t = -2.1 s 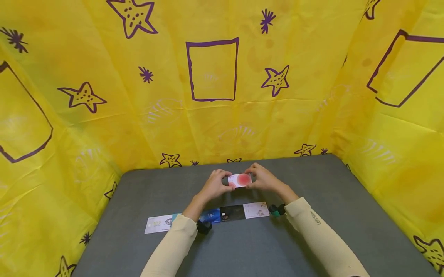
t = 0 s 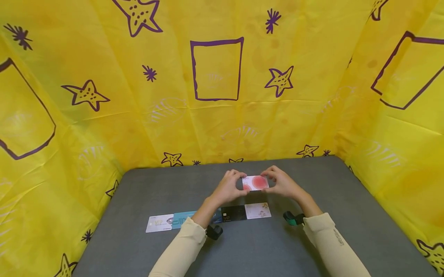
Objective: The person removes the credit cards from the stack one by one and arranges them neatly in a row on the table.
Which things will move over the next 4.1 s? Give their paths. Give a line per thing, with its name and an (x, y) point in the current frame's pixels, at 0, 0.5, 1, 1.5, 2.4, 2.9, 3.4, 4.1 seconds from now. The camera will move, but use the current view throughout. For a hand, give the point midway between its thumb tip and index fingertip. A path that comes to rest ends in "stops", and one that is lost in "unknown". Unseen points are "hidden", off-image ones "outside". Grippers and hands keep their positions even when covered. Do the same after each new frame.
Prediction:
white and red credit card: (255, 183) (258, 185) (262, 185) (267, 186) (276, 198) (279, 203) (280, 205) (281, 208)
left hand: (246, 185) (249, 187) (252, 188) (258, 190) (267, 201) (269, 207) (271, 209) (273, 211)
right hand: (260, 185) (263, 187) (266, 186) (272, 188) (280, 200) (283, 205) (285, 207) (285, 210)

